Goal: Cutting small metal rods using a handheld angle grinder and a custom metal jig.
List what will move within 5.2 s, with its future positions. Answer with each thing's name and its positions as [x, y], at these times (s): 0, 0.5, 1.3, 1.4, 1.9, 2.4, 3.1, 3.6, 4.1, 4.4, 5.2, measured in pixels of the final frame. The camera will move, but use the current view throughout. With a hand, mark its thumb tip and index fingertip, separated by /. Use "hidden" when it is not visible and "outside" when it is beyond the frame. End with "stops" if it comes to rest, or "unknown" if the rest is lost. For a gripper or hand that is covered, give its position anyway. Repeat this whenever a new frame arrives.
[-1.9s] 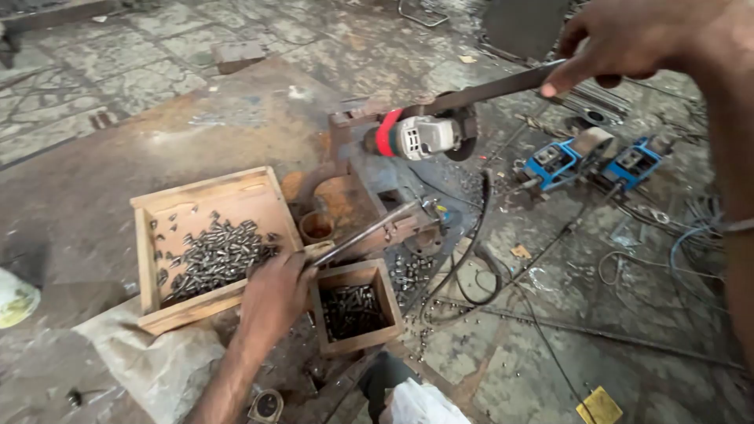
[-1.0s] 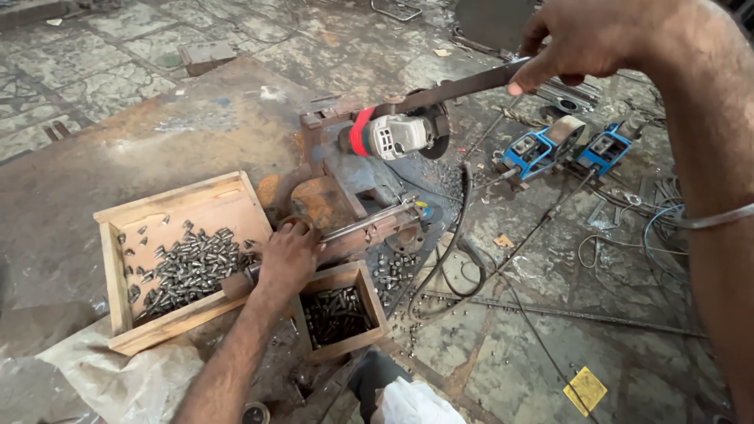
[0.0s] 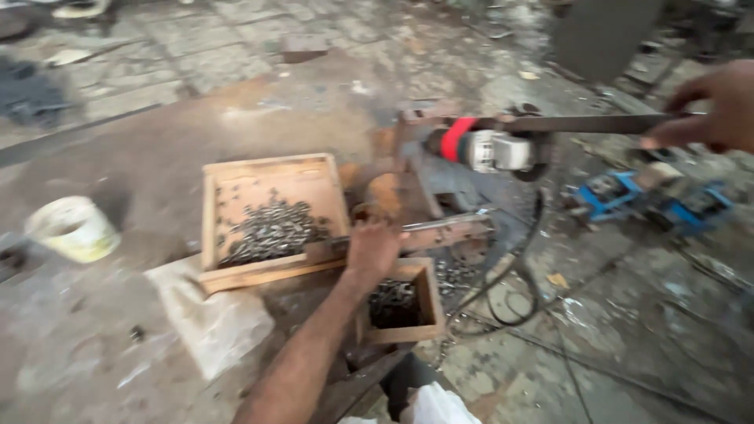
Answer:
angle grinder with lever handle: [504, 147] [492, 174] [483, 182] [483, 183] [483, 183] [479, 180] [476, 181] [470, 181] [472, 180] [477, 180] [479, 181]
right hand: [647, 148]/[680, 120] [590, 238]/[614, 224] [553, 272]/[576, 259] [553, 272]/[576, 259] [550, 276]/[574, 259] [549, 274]/[576, 260] [556, 276]/[579, 261] [550, 273]/[576, 263] [548, 273]/[573, 263] [548, 276]/[571, 266] [550, 278]/[573, 271]

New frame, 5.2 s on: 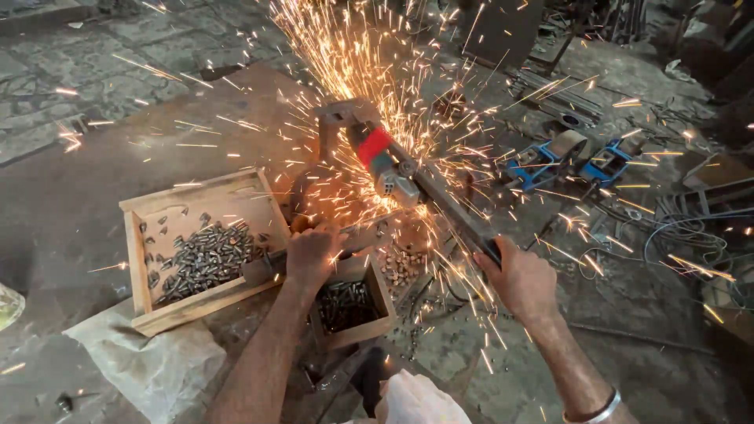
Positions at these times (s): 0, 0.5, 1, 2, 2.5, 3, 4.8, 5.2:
angle grinder with lever handle: [399, 179] [398, 178] [409, 161] hidden hidden [424, 124] [431, 128] [434, 127]
long steel rod: [350, 231] [350, 230] [355, 229] [263, 318] [281, 329] [376, 309] [299, 305] [306, 308]
left hand: [346, 236]/[332, 236] [345, 236]/[333, 233] [343, 241]/[331, 235] [261, 336]/[276, 335] [265, 323]/[281, 331] [367, 322]/[378, 334] [305, 335]/[296, 318] [306, 345]/[305, 331]
right hand: [476, 258]/[496, 247] [474, 259]/[493, 246] [509, 195]/[528, 175] unknown

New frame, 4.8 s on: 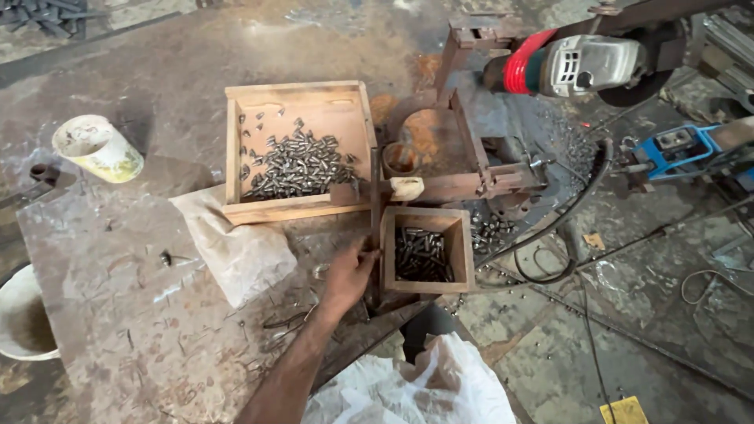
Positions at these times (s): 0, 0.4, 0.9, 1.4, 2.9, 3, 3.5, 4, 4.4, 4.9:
angle grinder with lever handle: [595, 61] [600, 62] [581, 65] [564, 67] [604, 66] [600, 65] [579, 68] stops
left hand: [375, 253]/[371, 235] [374, 264]/[376, 250] [421, 243]/[424, 239] [416, 241]/[414, 245] [417, 243]/[414, 244] [429, 245]/[421, 244] [386, 131]/[385, 128] [383, 136]/[385, 134] [385, 143]/[391, 136] [361, 226]/[349, 213]
right hand: [650, 88]/[695, 76] [680, 158]/[732, 150] unknown

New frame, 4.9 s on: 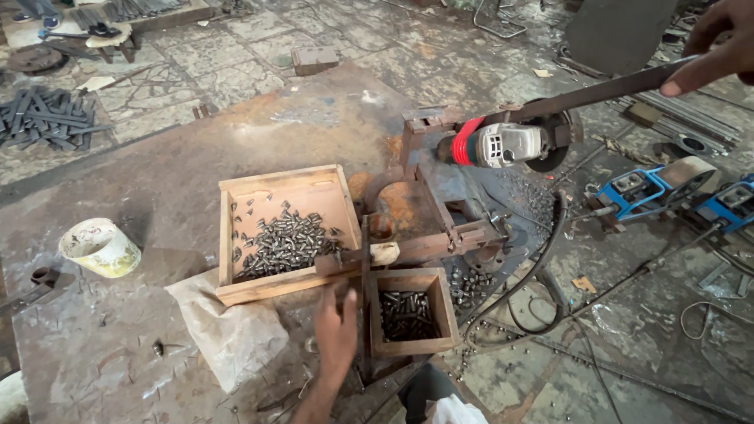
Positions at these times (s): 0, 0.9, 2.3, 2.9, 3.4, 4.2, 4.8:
angle grinder with lever handle: [516, 140] [512, 140] [508, 148] [488, 180] [485, 186] stops
long steel rod: [366, 294] [428, 236] [428, 232] [427, 229] stops
left hand: [350, 293]/[339, 282] [398, 251]/[396, 235] [417, 243]/[405, 233] [417, 238]/[402, 241] [414, 238]/[401, 236] [415, 238]/[404, 226] [415, 235]/[404, 225]
right hand: [666, 95]/[694, 67] [665, 91]/[699, 60] [653, 144]/[695, 108] [588, 259]/[621, 239] [562, 271]/[589, 261] [558, 274]/[585, 266] [555, 277]/[584, 271]

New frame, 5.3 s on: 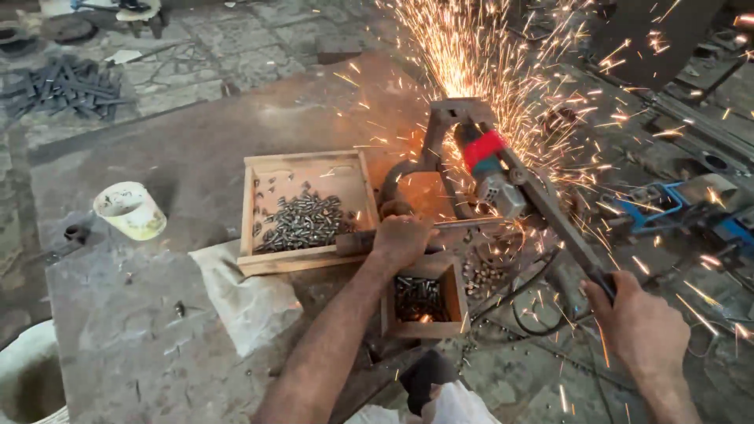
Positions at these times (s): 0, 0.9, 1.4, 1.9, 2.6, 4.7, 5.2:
angle grinder with lever handle: [503, 188] [504, 187] [509, 188] [507, 188] [554, 160] hidden hidden
long steel rod: [442, 226] [442, 224] [449, 225] [448, 226] [456, 230] [375, 318] [427, 338]
left hand: [436, 232]/[426, 225] [441, 233]/[424, 230] [439, 231]/[425, 227] [441, 234]/[425, 229] [432, 237]/[427, 230] [369, 312]/[383, 316] [424, 345]/[431, 360]
right hand: [585, 286]/[615, 288] [585, 285]/[612, 291] [582, 288]/[611, 295] [576, 295]/[606, 300] [696, 186]/[728, 166] unknown

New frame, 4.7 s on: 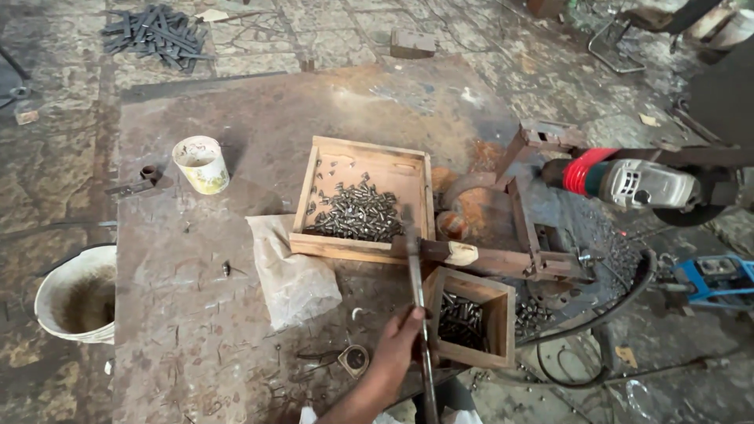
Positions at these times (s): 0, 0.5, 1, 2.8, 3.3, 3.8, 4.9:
long steel rod: [421, 316] [468, 350] [472, 346] [424, 277] [438, 280] stops
left hand: [414, 309]/[426, 316] [463, 356]/[465, 372] [472, 343]/[480, 356] [417, 304]/[417, 289] [428, 299]/[425, 275] [464, 301]/[460, 300] [451, 214]/[456, 212]

